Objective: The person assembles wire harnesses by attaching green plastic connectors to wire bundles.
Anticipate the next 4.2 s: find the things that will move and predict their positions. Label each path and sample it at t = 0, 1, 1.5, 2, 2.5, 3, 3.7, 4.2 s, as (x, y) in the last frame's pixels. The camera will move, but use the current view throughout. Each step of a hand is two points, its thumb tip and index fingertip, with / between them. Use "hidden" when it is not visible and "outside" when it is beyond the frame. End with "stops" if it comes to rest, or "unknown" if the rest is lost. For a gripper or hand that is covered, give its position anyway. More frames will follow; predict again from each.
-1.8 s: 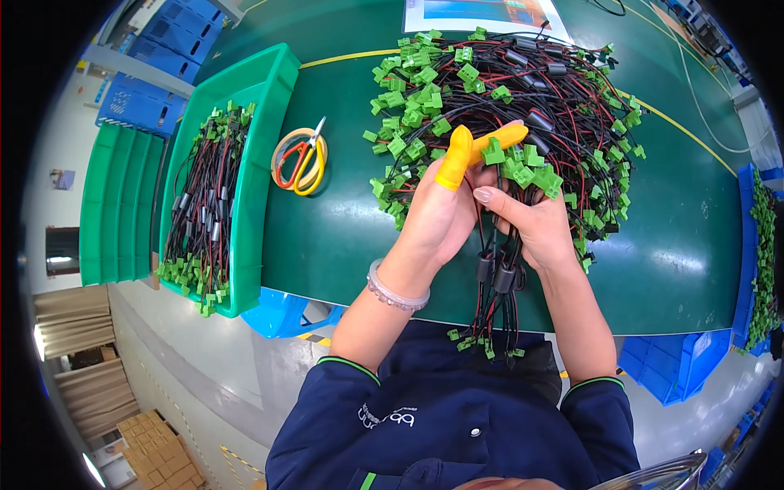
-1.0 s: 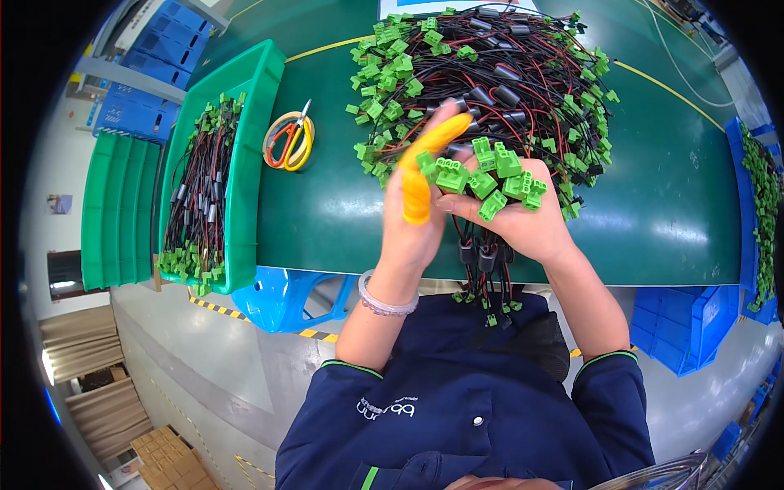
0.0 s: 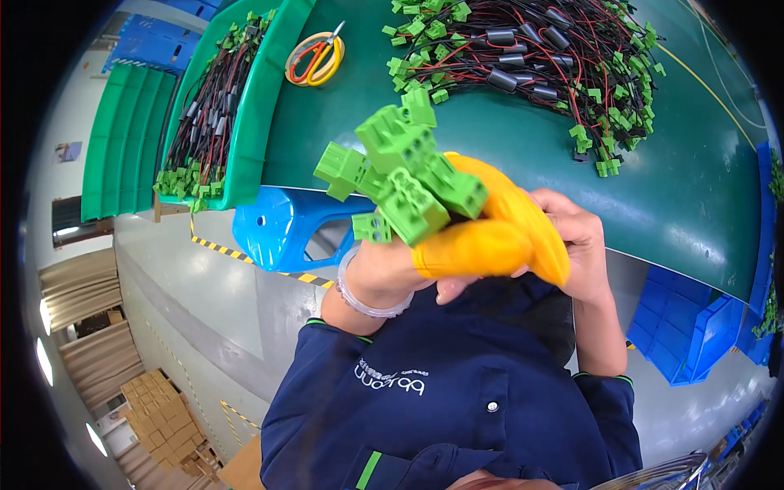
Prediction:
bundle of black and red wires with green connectors: (423, 202) (443, 183) (482, 191) (475, 171) (502, 165) (299, 19) (444, 100) (437, 96)
left hand: (472, 269)/(463, 280) (436, 111)/(527, 104) (543, 178)/(583, 156) (526, 134)/(546, 146) (396, 349)/(450, 303) (309, 20)/outside (428, 34)/(483, 31) outside
right hand: (511, 274)/(506, 228) (507, 280)/(513, 156) (537, 275)/(487, 221) (529, 275)/(469, 243) (559, 224)/(562, 210) (722, 139)/(682, 106) (502, 154)/(481, 123) (518, 197)/(479, 148)

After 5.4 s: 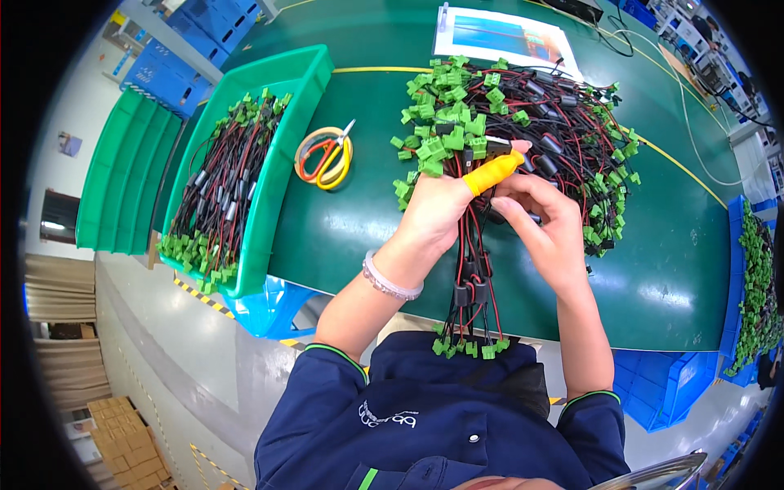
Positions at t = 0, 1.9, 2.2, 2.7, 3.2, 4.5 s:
left hand: (495, 156)/(514, 142) (461, 145)/(492, 141) (450, 143)/(500, 147) (472, 153)/(492, 144) (449, 138)/(494, 138) (466, 152)/(471, 138)
right hand: (500, 208)/(499, 188) (494, 188)/(476, 197) (477, 189)/(478, 184) (486, 189)/(477, 192) (490, 182)/(491, 179) (494, 183)/(488, 182)

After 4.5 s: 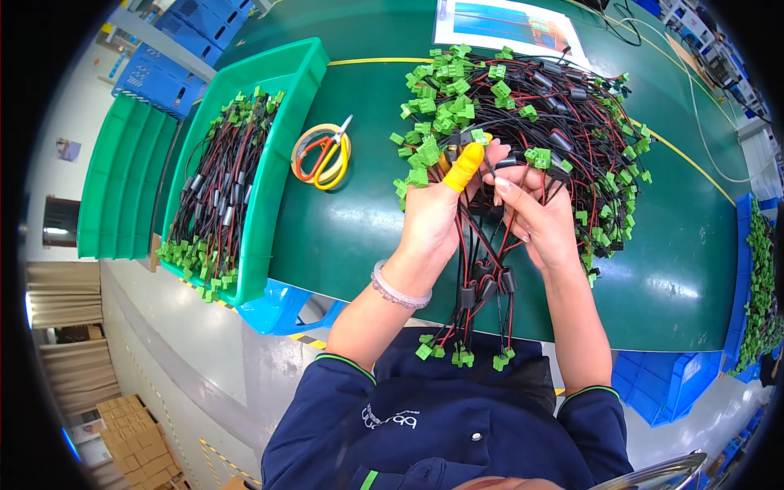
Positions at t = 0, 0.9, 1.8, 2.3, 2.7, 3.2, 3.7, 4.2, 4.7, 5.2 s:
bundle of black and red wires with green connectors: (483, 251) (484, 256) (484, 255) (486, 256) (489, 255) (492, 253) (493, 255) (494, 256) (493, 255) (502, 253)
left hand: (470, 151)/(475, 135) (467, 147)/(494, 138) (447, 138)/(493, 140) (459, 144)/(490, 137) (477, 155)/(494, 138) (464, 143)/(500, 140) (465, 146)/(497, 142) (474, 148)/(499, 140) (470, 143)/(502, 133) (480, 161)/(502, 148)
right hand: (501, 184)/(494, 182) (489, 195)/(495, 194) (488, 197)/(486, 191) (480, 202)/(484, 195) (482, 199)/(489, 198) (485, 194)/(490, 191) (498, 191)/(497, 191) (486, 188)/(493, 185) (486, 199)/(503, 207) (495, 203)/(493, 190)

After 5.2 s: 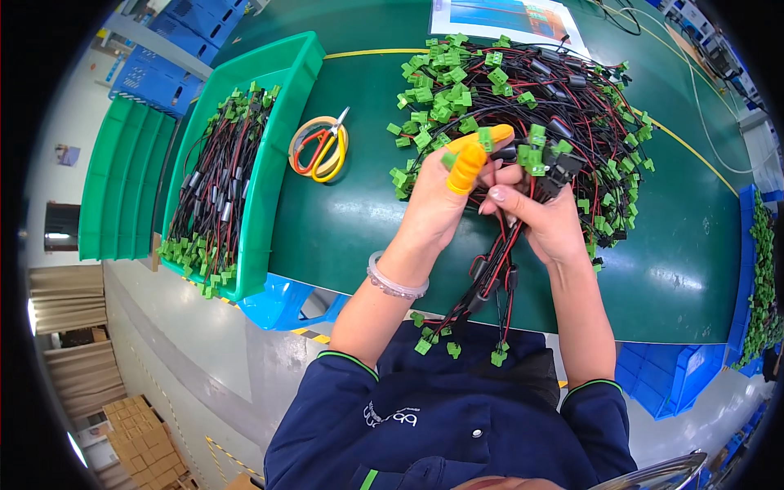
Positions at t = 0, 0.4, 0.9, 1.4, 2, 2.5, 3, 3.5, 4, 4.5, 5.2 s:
bundle of black and red wires with green connectors: (502, 243) (507, 238) (506, 239) (504, 240) (500, 241) (331, 192) (216, 179) hidden hidden hidden hidden
bundle of black and red wires with green connectors: hidden hidden hidden hidden hidden hidden hidden hidden hidden (552, 81) (579, 49)
left hand: (477, 148)/(501, 135) (462, 133)/(494, 124) (457, 132)/(492, 111) (476, 140)/(499, 129) (491, 148)/(507, 120) (364, 228)/(378, 186) (216, 161)/(191, 152) (198, 160)/(184, 138) (366, 312)/(361, 255) (403, 295)/(407, 257) (342, 249)/(341, 225)
right hand: (494, 191)/(492, 178) (511, 176)/(501, 173) (502, 184)/(499, 184) (495, 186)/(501, 180) (507, 190)/(497, 190) (557, 230)/(511, 192) (631, 196)/(607, 185) (683, 164)/(660, 151) (538, 139)/(530, 113) (530, 70)/(526, 51) (575, 9)/(572, 15)

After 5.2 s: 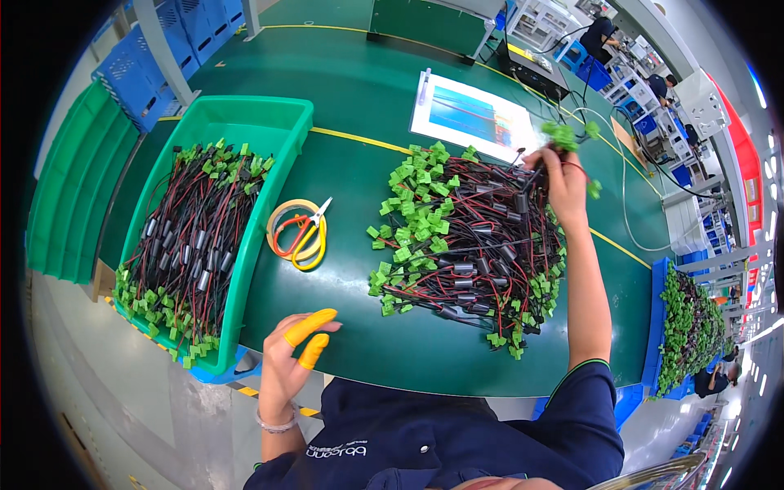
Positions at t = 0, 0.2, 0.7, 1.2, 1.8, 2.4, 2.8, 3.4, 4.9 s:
bundle of black and red wires with green connectors: (539, 184) (595, 205) (589, 259) (630, 264) (670, 313) (559, 220) (575, 227) (640, 321) (455, 312)
left hand: (332, 340)/(331, 319) (331, 337)/(330, 316) (380, 346)/(384, 325) (422, 350)/(425, 318) (435, 323)/(452, 285) (439, 357)/(455, 325) (385, 354)/(385, 329) (375, 362)/(372, 338) (467, 254)/(471, 237)
right hand: (548, 150)/(542, 152) (626, 159)/(614, 156) (573, 242)/(583, 222) (683, 256)/(668, 259) (720, 296)/(713, 283) (539, 189)/(547, 178) (579, 184)/(572, 181) (674, 280)/(667, 279) (474, 280)/(478, 271)

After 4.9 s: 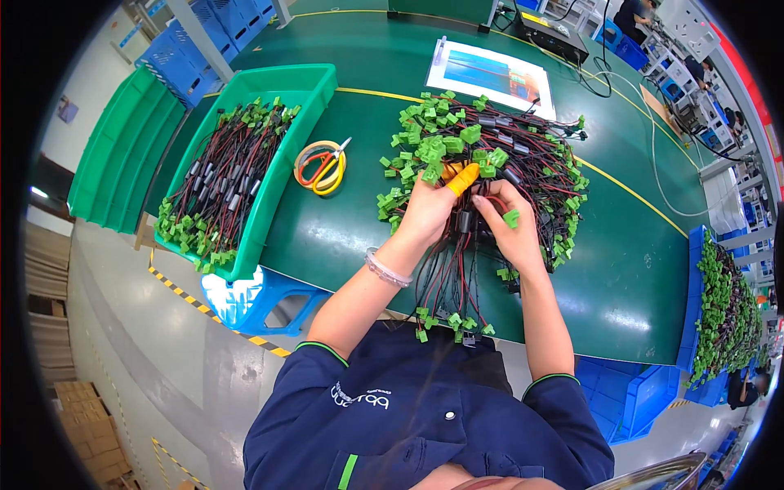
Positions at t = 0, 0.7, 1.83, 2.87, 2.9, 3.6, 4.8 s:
bundle of black and red wires with green connectors: (459, 233) (433, 245) (432, 254) (428, 253) (429, 253) (426, 253) (419, 247)
left hand: (466, 172)/(472, 159) (450, 180)/(469, 176) (462, 202)/(476, 198) (475, 201)/(482, 184) (475, 202)/(483, 185) (455, 185)/(473, 184) (459, 182)/(466, 181)
right hand: (477, 199)/(482, 193) (543, 156)/(538, 137) (449, 200)/(434, 183) (464, 179)/(459, 170) (463, 182)/(459, 170) (470, 176)/(468, 164) (469, 149)/(460, 151)

